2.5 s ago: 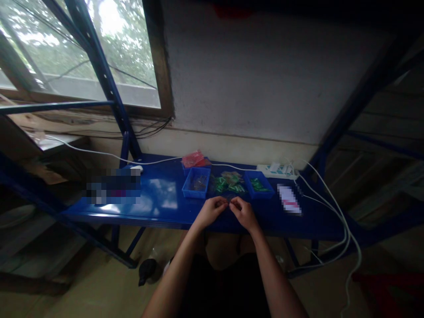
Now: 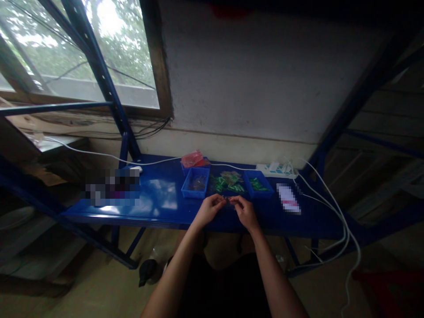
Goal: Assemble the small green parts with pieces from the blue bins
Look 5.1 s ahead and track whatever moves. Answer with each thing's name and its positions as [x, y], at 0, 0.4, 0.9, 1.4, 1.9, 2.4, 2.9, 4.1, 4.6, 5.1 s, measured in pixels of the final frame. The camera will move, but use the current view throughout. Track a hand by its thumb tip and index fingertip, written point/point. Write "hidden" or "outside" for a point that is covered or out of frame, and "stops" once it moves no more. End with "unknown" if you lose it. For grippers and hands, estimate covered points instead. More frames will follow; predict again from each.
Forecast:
small clear plastic bag: hidden hidden hidden hidden hidden hidden [226, 193] [231, 202] stops
left hand: [227, 201]/[225, 204] [224, 198]/[224, 202] [216, 193]/[216, 194] [218, 195]/[215, 197] [219, 198]/[216, 200] [218, 197]/[216, 199] [225, 202]/[228, 195] [231, 201]/[229, 205] [234, 203]/[232, 206] [234, 205]/[231, 208]

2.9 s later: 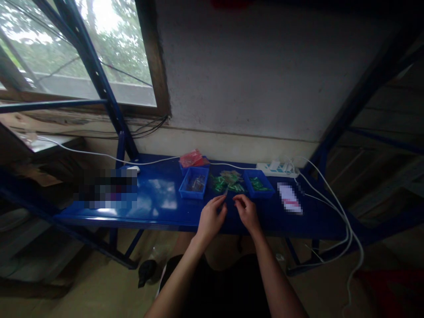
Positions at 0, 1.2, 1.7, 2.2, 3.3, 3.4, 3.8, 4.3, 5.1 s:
small clear plastic bag: [226, 193] [231, 202] stops
left hand: [225, 203]/[228, 195] [231, 201]/[229, 205] [234, 204]/[232, 207] [234, 205]/[231, 209] [232, 202]/[231, 206] stops

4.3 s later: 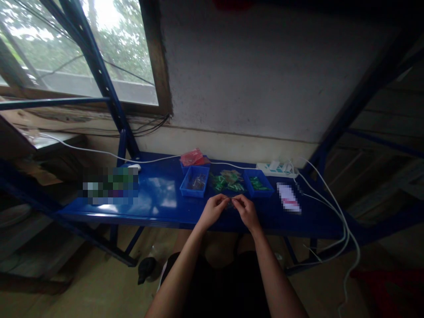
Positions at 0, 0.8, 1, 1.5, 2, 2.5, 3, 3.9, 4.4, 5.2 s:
small clear plastic bag: [231, 201] [230, 202] [230, 202] [231, 200] [230, 197] [231, 200] [229, 199] [214, 187] hidden hidden
left hand: [230, 198]/[229, 204] [231, 199]/[230, 204] [231, 199]/[231, 203] [232, 201]/[231, 202] [226, 197]/[228, 197] [226, 196]/[229, 195] [227, 198]/[226, 194] [214, 188]/[215, 189] [222, 201]/[226, 199] [223, 195]/[222, 193]

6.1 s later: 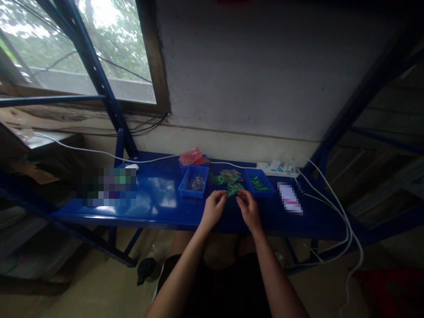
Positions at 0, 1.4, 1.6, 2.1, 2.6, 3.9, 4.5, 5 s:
small bag of green parts: [231, 192] [237, 204] [237, 204] [235, 202] [231, 202] [233, 198] stops
left hand: [225, 194]/[227, 193] [237, 207]/[239, 206] [236, 207]/[236, 208] [234, 205]/[231, 208] [229, 197]/[227, 196] [231, 200]/[228, 204] [230, 199]/[228, 204] [229, 198]/[227, 199]
right hand: [237, 196]/[237, 191] [233, 200]/[231, 201] [233, 200]/[233, 202] [237, 197]/[239, 200] [234, 197]/[237, 205] [237, 196]/[240, 204] [237, 196]/[241, 204] [238, 196]/[237, 201]

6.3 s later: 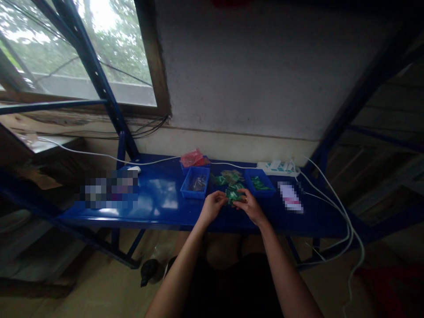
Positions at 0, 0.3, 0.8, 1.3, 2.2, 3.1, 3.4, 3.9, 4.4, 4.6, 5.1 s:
left hand: [229, 198]/[226, 198] [227, 202]/[227, 202] [231, 198]/[229, 196] [227, 195]/[224, 195] [226, 199]/[228, 196] [231, 202]/[231, 195] [232, 201]/[231, 196] [233, 200]/[230, 203] stops
right hand: [234, 202]/[236, 194] [235, 203]/[235, 200] [238, 202]/[234, 199] [239, 205]/[233, 204] [230, 201]/[233, 193] [239, 198]/[235, 196] [234, 201]/[238, 186] [233, 202]/[235, 188] [234, 202]/[234, 204] [234, 202]/[235, 204] [235, 202]/[238, 206]

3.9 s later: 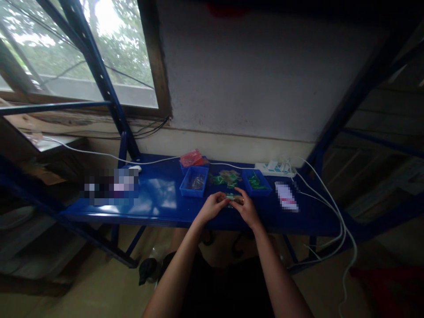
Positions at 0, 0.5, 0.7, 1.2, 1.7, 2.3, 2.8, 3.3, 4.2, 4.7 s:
right hand: [229, 200]/[232, 187] [230, 200]/[231, 202] [230, 200]/[232, 202] [231, 200]/[235, 204] [231, 199]/[232, 201] stops

